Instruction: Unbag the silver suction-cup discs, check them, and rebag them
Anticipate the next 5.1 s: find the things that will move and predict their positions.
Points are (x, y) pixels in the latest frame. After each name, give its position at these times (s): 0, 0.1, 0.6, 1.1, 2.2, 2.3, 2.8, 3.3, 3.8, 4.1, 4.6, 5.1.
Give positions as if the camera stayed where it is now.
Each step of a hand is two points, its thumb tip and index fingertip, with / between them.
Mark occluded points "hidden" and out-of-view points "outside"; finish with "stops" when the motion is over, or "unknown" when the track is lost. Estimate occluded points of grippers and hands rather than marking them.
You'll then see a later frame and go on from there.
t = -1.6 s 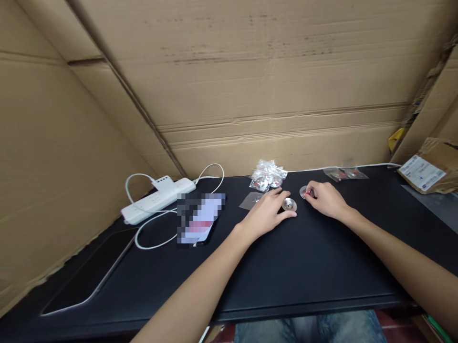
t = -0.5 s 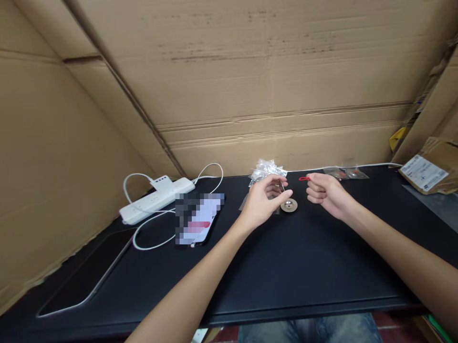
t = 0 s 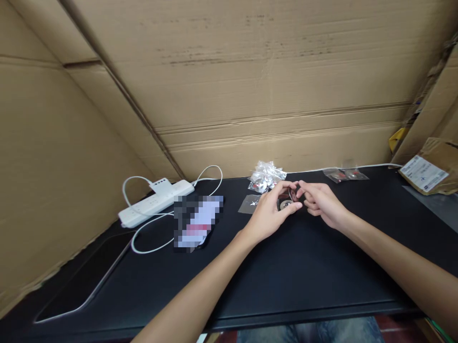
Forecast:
silver suction-cup disc: (287, 205) (287, 205) (287, 205) (287, 205) (287, 205) (287, 205) (287, 205) (287, 205) (289, 207) (288, 208) (288, 196) (291, 192)
silver suction-cup disc: (290, 193) (291, 193) (307, 202) stops
small red pin: hidden hidden hidden hidden (305, 213) (304, 211) (302, 204) (300, 198) (298, 192) (295, 198) (296, 197) (299, 194)
left hand: (301, 204)/(299, 189) (299, 201)/(298, 189) (287, 202)/(292, 198) (287, 203)/(294, 205) (299, 207)/(303, 210) (297, 203)/(301, 206) (294, 196)/(295, 194) (300, 197)/(294, 185) (288, 203)/(282, 200) (290, 207)/(286, 208) (293, 198)/(293, 196) (298, 200)/(299, 195)
right hand: (298, 182)/(301, 195) (292, 187)/(300, 197) (308, 196)/(316, 203) (304, 190)/(314, 196) (292, 183)/(293, 202) (292, 186)/(295, 201) (314, 181)/(319, 194) (291, 204)/(289, 199) (297, 190)/(299, 190) (295, 201)/(294, 200) (292, 200)/(291, 196) (297, 196)/(293, 198)

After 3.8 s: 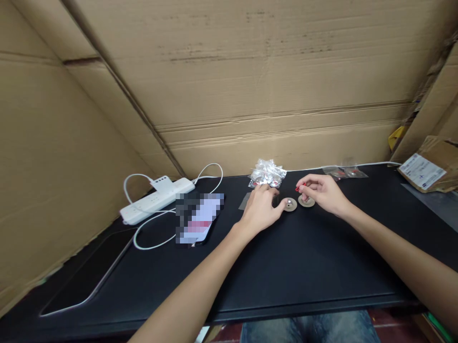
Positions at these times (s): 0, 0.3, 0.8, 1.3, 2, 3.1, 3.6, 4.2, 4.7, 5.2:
silver suction-cup disc: (289, 204) (288, 205) (288, 193) (291, 190) (291, 190) (290, 190) (298, 189) (298, 193) stops
left hand: (288, 200)/(282, 197) (290, 204)/(286, 205) (293, 195)/(292, 194) (298, 198)/(298, 193) (296, 198)/(299, 189) (291, 194)/(290, 193) (295, 194)/(293, 194) (300, 195)/(292, 203) (300, 191)/(294, 204) (302, 199)/(294, 207)
right hand: (297, 188)/(298, 187) (294, 198)/(294, 198) (292, 197)/(291, 194) (297, 194)/(293, 195) (297, 192)/(292, 190) (289, 199)/(290, 190) (291, 200)/(294, 185) (292, 203)/(295, 190) stops

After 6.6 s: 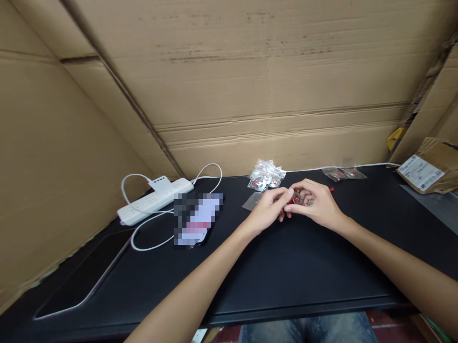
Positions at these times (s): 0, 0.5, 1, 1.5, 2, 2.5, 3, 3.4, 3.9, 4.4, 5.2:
silver suction-cup disc: (296, 196) (292, 204) (292, 212) stops
silver suction-cup disc: (305, 201) (305, 201) (305, 201) (301, 205) (293, 193) stops
small red pin: (295, 199) (291, 206) (290, 214) stops
small red pin: (332, 189) (332, 189) (325, 191) (304, 200) (300, 185) (295, 186) (297, 191) (296, 191) (294, 194) stops
left hand: (295, 191)/(294, 206) (290, 197)/(291, 205) (287, 205)/(288, 207) (287, 203)/(288, 206) (294, 192)/(297, 197) (291, 193)/(294, 194) (292, 194)/(296, 195) (291, 195)/(298, 192) (291, 195)/(297, 192) (292, 197)/(298, 197) (289, 196)/(295, 193)
right hand: (287, 209)/(289, 194) (323, 185)/(318, 184) (327, 190)/(326, 193) (307, 200)/(305, 204) (299, 187)/(301, 188) (299, 187)/(294, 186) (296, 194)/(290, 190) (297, 194)/(291, 195) (298, 195)/(293, 199) (297, 197)/(291, 201) (295, 197)/(288, 200)

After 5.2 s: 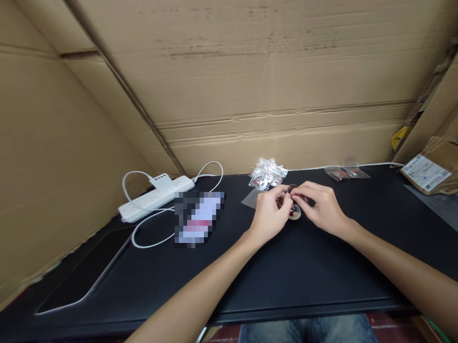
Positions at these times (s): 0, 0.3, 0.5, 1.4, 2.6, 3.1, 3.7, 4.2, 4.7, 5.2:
silver suction-cup disc: (294, 212) (294, 212) (294, 212) (294, 212) (294, 212) (294, 212) (292, 213) (289, 199) (290, 189) (292, 191)
silver suction-cup disc: (292, 191) (292, 191) (291, 191) (291, 190) (292, 186) (293, 187) (296, 202) (292, 198) (293, 190) (294, 191)
small red pin: (295, 195) (295, 195) (294, 194) (293, 194) (294, 187) (295, 189) (302, 202) (299, 200) (302, 191) (300, 192)
left hand: (290, 195)/(296, 192) (290, 195)/(297, 193) (289, 196)/(296, 194) (289, 195)/(297, 191) (292, 187)/(292, 194) (294, 190)/(292, 197) (287, 209)/(287, 211) (291, 190)/(290, 197) (290, 185)/(290, 186) (290, 189)/(291, 187)
right hand: (295, 196)/(289, 199) (297, 195)/(290, 195) (297, 194)/(291, 195) (296, 195)/(289, 193) (296, 192)/(295, 194) (295, 200)/(291, 180) (299, 212)/(294, 199) (293, 210)/(291, 197) (294, 201)/(291, 183) (294, 203)/(291, 183)

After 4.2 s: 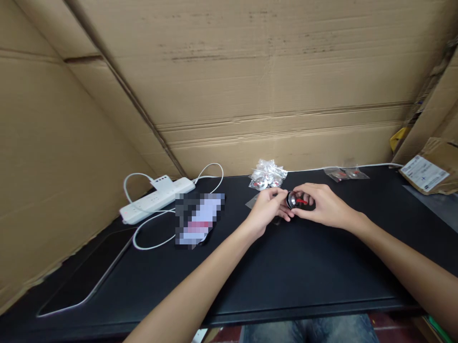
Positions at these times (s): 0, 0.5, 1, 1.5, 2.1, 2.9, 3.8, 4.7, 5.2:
silver suction-cup disc: (290, 200) (291, 191) (293, 192) (289, 191) (294, 193) (301, 186) (299, 190) (299, 191) (300, 198)
silver suction-cup disc: (293, 199) (294, 191) (295, 192) (291, 191) (296, 193) (301, 186) (299, 190) (299, 191) (300, 198)
small red pin: (300, 201) (303, 192) (301, 193) (296, 188) (297, 190) (298, 193) (296, 197) (297, 199) (299, 202)
clear plastic bag: (254, 203) (254, 203) (254, 203) (254, 203) (254, 203) (254, 203) (280, 206) (287, 203) (283, 202)
left hand: (292, 191)/(291, 198) (291, 187)/(291, 187) (291, 190)/(292, 188) (289, 188)/(290, 184) (294, 189)/(294, 189) (296, 188)/(294, 188) (278, 220)/(279, 195) (288, 209)/(286, 202) (289, 208)/(292, 199)
right hand: (294, 211)/(292, 198) (295, 202)/(292, 184) (295, 204)/(291, 184) (296, 197)/(293, 182) (296, 196)/(291, 189) (298, 188)/(295, 187) (296, 190)/(293, 194) (295, 196)/(295, 197) (296, 201)/(298, 206)

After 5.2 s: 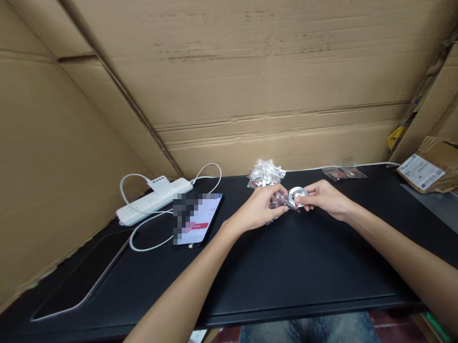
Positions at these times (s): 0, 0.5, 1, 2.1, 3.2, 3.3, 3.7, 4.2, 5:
silver suction-cup disc: (298, 197) (300, 200) (300, 213) (296, 196) (294, 200) (294, 200) (291, 203) (287, 215) (292, 207)
silver suction-cup disc: (298, 197) (300, 200) (300, 213) (296, 196) (294, 200) (294, 200) (291, 203) (287, 215) (292, 207)
small red pin: (297, 202) (299, 208) (303, 224) hidden (300, 204) (301, 205) (298, 200) (288, 213) (296, 208)
clear plastic bag: (281, 202) (283, 202) (282, 218) (284, 218) (290, 222) (290, 223) (289, 217) (288, 211) (294, 200)
left hand: (287, 208)/(290, 199) (291, 207)/(296, 196) (298, 224)/(303, 212) (299, 201)/(296, 195) (302, 211)/(299, 198) (302, 210)/(299, 197) (302, 204)/(300, 193) (297, 198)/(293, 189) (292, 197)/(288, 197)
right hand: (294, 201)/(296, 205) (298, 206)/(296, 208) (302, 223)/(301, 224) (294, 205)/(304, 193) (295, 199)/(298, 198) (296, 202)/(299, 200) (295, 197)/(297, 198) (294, 193)/(292, 194) (298, 193)/(299, 194)

